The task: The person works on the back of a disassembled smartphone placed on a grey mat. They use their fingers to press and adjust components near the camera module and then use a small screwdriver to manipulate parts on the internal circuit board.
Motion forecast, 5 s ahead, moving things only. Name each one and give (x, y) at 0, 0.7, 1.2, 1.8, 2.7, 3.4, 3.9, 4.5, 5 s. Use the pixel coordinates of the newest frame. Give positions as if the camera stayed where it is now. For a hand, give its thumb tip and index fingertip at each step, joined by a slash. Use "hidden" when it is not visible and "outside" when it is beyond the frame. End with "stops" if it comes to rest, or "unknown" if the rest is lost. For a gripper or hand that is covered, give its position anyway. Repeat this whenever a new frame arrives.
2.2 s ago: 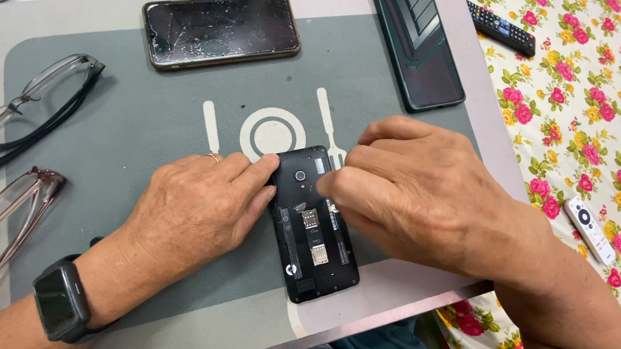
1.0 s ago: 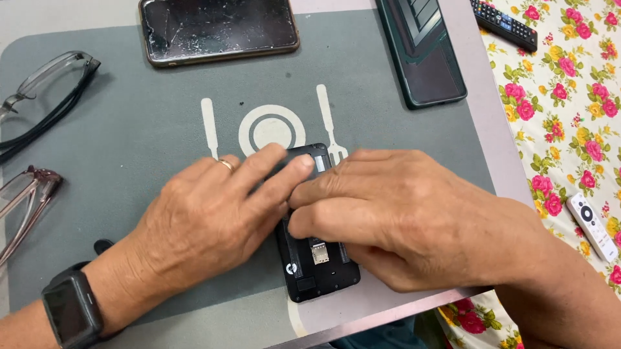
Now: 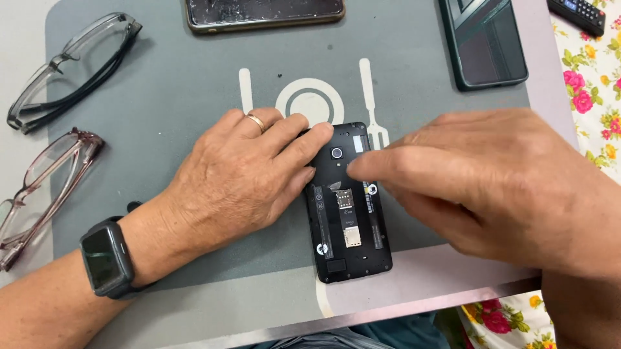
left hand: (307, 165)/(323, 128) (306, 162)/(310, 139) (304, 166)/(311, 140) (309, 166)/(311, 139) (308, 166)/(306, 146) (310, 159)/(318, 136) (313, 165)/(319, 143) (310, 171)/(315, 141) (306, 174)/(301, 141)
right hand: (394, 171)/(363, 169) (416, 171)/(349, 168) (392, 150)/(368, 145) (402, 179)/(340, 175) (408, 131)/(362, 138) (409, 166)/(354, 165) (396, 151)/(363, 139) (398, 142)/(371, 149) (402, 146)/(356, 145)

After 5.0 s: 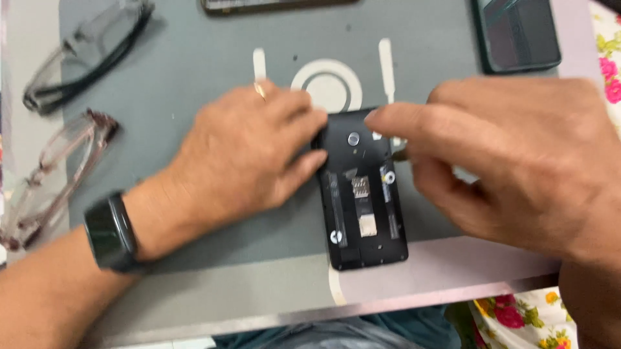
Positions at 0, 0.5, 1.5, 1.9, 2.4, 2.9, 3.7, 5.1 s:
left hand: (321, 155)/(317, 120) (310, 135)/(304, 119) (296, 128)/(288, 125) (296, 129)/(290, 126) (291, 126)/(285, 127) (294, 129)/(295, 119) (296, 131)/(289, 122) (297, 132)/(293, 119)
right hand: (428, 124)/(378, 121) (438, 124)/(390, 115) (431, 128)/(394, 119) (434, 126)/(390, 118) (446, 123)/(396, 125) (431, 119)/(401, 125) (403, 119)/(399, 126) (448, 119)/(391, 129)

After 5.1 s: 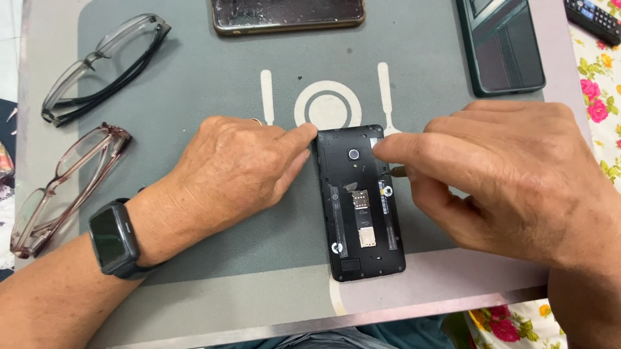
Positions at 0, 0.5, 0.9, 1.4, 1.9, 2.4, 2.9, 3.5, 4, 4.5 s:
small brass screwdriver: (400, 172) (380, 47) (351, 50) (349, 57) (386, 122) (419, 178) (401, 172) stops
left hand: (299, 153)/(295, 141) (309, 145)/(294, 151) (308, 144)/(291, 156) (313, 149)/(294, 154) (311, 149)/(297, 149) (310, 145)/(290, 149) (312, 147)/(290, 147) (311, 148)/(289, 149) (311, 150)/(291, 147) (309, 150)/(295, 145)
right hand: (438, 147)/(387, 155) (398, 14)/outside (367, 27)/(355, 7) (364, 37)/(350, 15) (396, 34)/(389, 13) (432, 154)/(430, 134) (420, 150)/(417, 135) (418, 151)/(416, 136) (419, 155)/(417, 140) (422, 153)/(420, 140)

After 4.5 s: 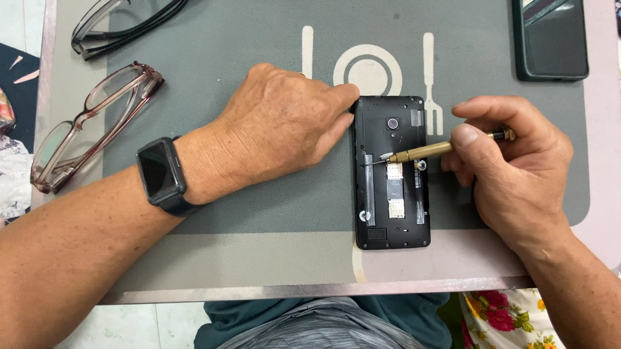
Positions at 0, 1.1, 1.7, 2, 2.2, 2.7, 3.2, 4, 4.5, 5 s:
small brass screwdriver: (439, 148) (442, 150) (444, 150) (445, 138) (442, 142) (434, 145) (434, 146) (370, 164) (371, 158) hidden
left hand: (342, 115)/(329, 108) (344, 116)/(324, 109) (341, 113)/(320, 112) (341, 117)/(322, 111) (340, 114)/(319, 113) (341, 114)/(321, 112) (342, 115)/(321, 111) (340, 116)/(320, 112) (339, 111)/(319, 110) (323, 112)/(322, 117)
right hand: (461, 127)/(461, 114) (469, 120)/(458, 113) (465, 116)/(458, 105) (457, 98)/(443, 88) (453, 105)/(440, 96) (444, 109)/(432, 101) (444, 112)/(433, 103) (393, 156)/(367, 143) (391, 148)/(370, 135) (381, 136)/(357, 120)

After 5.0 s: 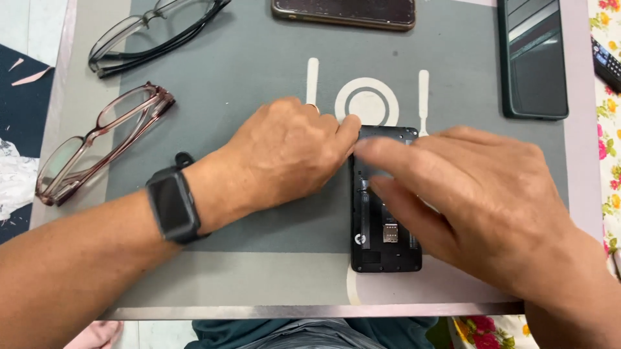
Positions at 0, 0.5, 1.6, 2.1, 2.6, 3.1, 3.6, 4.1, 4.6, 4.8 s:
left hand: (329, 138)/(328, 143) (337, 139)/(335, 148) (326, 127)/(331, 137) (330, 129)/(333, 138) (326, 130)/(333, 138) (326, 127)/(332, 139) (325, 128)/(338, 133) (328, 131)/(338, 134) (330, 132)/(340, 133) (328, 129)/(334, 139)
right hand: (388, 169)/(367, 155) (398, 183)/(356, 172) (388, 185)/(351, 182) (379, 176)/(365, 162) (385, 181)/(352, 177) (390, 201)/(341, 203) (393, 181)/(360, 190) (398, 175)/(364, 188) (385, 174)/(356, 168) (390, 200)/(338, 211)

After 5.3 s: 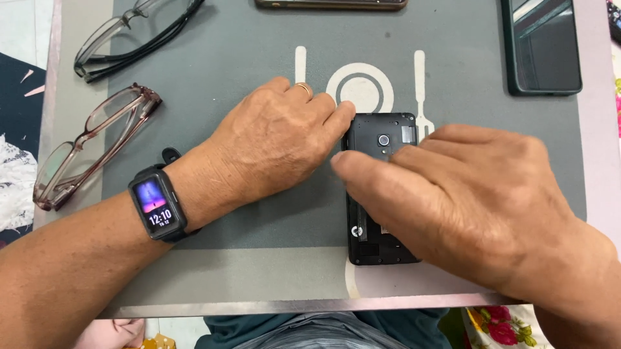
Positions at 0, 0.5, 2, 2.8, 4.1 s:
left hand: (314, 116)/(324, 124) (314, 116)/(327, 122) (314, 117)/(326, 121) (312, 121)/(325, 122) (329, 122)/(330, 127)
right hand: (367, 164)/(355, 172) (390, 157)/(355, 176) (377, 191)/(321, 200) (371, 193)/(324, 189) (385, 184)/(328, 193)

